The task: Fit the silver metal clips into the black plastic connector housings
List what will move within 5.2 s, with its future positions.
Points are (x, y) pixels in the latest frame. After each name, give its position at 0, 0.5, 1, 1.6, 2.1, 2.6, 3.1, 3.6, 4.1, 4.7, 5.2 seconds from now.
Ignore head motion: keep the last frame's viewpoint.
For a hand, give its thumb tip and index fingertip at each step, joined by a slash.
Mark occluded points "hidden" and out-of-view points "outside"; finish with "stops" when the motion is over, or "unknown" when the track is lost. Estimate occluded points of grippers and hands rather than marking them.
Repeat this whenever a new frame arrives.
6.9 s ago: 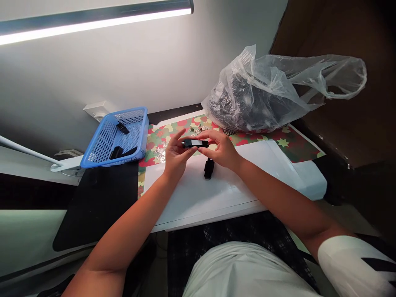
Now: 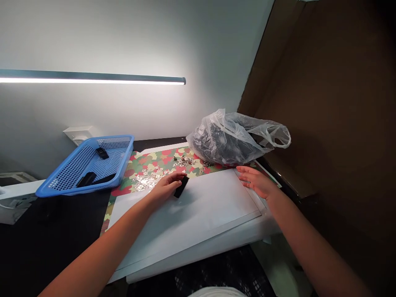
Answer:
black plastic connector housing: (181, 186) (182, 187) (182, 188) (182, 188) (182, 189) (181, 189) (181, 188) (173, 182) (169, 187) (167, 187) (173, 184)
flat silver metal clip: hidden hidden hidden hidden (229, 176) (229, 175) (222, 177) (181, 175) (185, 179) stops
left hand: (183, 183)/(187, 176) (183, 184)/(188, 177) (184, 184)/(188, 178) (183, 185)/(188, 178) (182, 185)/(187, 178) (181, 183)/(187, 178) (180, 183)/(186, 176) (170, 179)/(178, 171) (170, 181)/(179, 179) (169, 179)/(180, 177) (173, 177)/(182, 173)
right hand: (239, 174)/(236, 169) (238, 169)/(238, 166) (241, 166)/(237, 166) (234, 167)/(231, 161) (231, 169)/(231, 166) (229, 177)/(227, 174) (221, 176)/(225, 177) (181, 178)/(182, 175) (185, 178)/(183, 169) (186, 179)/(181, 175) (187, 180)/(184, 175)

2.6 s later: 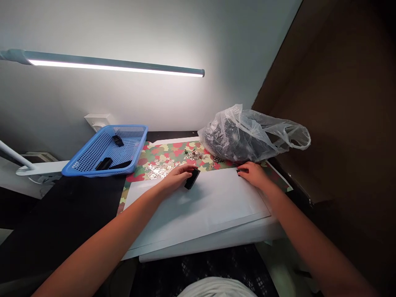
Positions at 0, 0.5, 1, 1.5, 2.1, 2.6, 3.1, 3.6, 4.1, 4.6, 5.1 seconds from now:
black plastic connector housing: (192, 179) (193, 178) (185, 172) (181, 176) (179, 175) (185, 173) (189, 173) stops
flat silver metal clip: (239, 171) (234, 171) (194, 165) (197, 169) (195, 168) (198, 168) (194, 172) stops
left hand: (193, 174)/(198, 169) (192, 173)/(197, 167) (183, 168)/(190, 161) (183, 170)/(192, 169) (182, 168)/(192, 168) (186, 167)/(194, 164) (190, 167)/(194, 164) stops
right hand: (239, 172)/(236, 169) (233, 171)/(236, 171) (194, 168)/(195, 165) (197, 169)/(196, 159) (199, 170)/(193, 165) (199, 171)/(197, 165) (195, 175)/(190, 168) (194, 177)/(189, 170) (196, 177)/(194, 173) stops

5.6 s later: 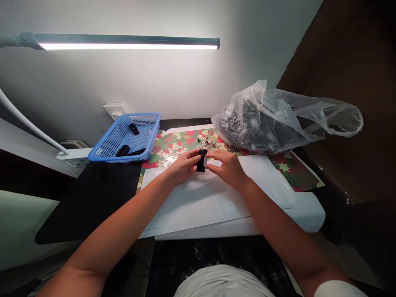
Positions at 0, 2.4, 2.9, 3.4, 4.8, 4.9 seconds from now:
flat silver metal clip: (205, 161) (206, 165) (208, 164) (205, 165) (195, 161) (196, 161)
left hand: (202, 157)/(206, 151) (204, 160)/(210, 156) (207, 161)/(212, 156) (205, 159)/(212, 159) (197, 152)/(205, 153) (197, 152)/(205, 152)

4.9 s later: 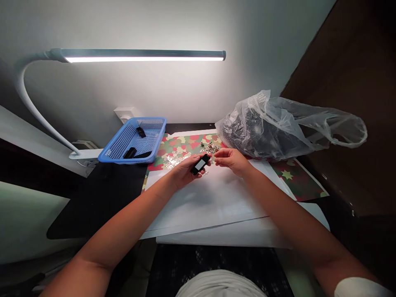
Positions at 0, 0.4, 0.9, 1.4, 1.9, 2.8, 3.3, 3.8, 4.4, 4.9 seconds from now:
black plastic connector housing: (200, 164) (203, 166) (204, 162) (205, 166) (208, 168) (210, 171) (216, 173) (217, 177) (224, 183) (222, 181)
flat silver metal clip: (200, 165) (205, 166) hidden hidden hidden hidden hidden hidden (221, 185) hidden
left hand: (201, 156)/(209, 156) (202, 160)/(209, 157) (212, 165)/(210, 157) (209, 160)/(213, 156) (210, 162)/(214, 159) (214, 169)/(214, 155) (218, 170)/(218, 165) (219, 173)/(215, 179) (216, 174)/(213, 176) (213, 171)/(210, 174)
right hand: (212, 161)/(214, 157) (217, 159)/(217, 156) (216, 159)/(216, 154) (216, 157)/(219, 157) (217, 156)/(218, 158) (217, 163)/(213, 163) (220, 163)/(213, 164) (217, 164)/(213, 169) (215, 173)/(213, 174) (213, 173)/(210, 173)

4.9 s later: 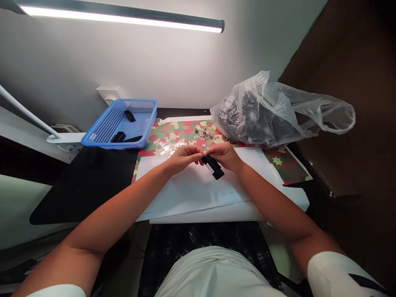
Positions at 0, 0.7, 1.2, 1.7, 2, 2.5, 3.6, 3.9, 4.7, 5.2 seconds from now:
black plastic connector housing: (213, 166) (203, 152) (198, 145) (199, 145) (201, 147) (202, 147) (209, 159) (206, 162) (208, 157) (207, 156)
left hand: (205, 155)/(203, 159) (204, 154)/(203, 145) (199, 149)/(200, 142) (202, 150)/(202, 141) (204, 153)/(204, 142) (205, 153)/(205, 144) (204, 153)/(207, 146) (206, 155)/(207, 154) (208, 162)/(211, 155) (206, 160)/(211, 155)
right hand: (205, 157)/(203, 159) (213, 143)/(209, 139) (223, 140)/(222, 142) (210, 151)/(209, 151) (210, 153)/(210, 152) (209, 151)/(209, 153) (210, 147)/(204, 147) (207, 150)/(204, 152) (208, 156)/(203, 150) (207, 157)/(203, 151)

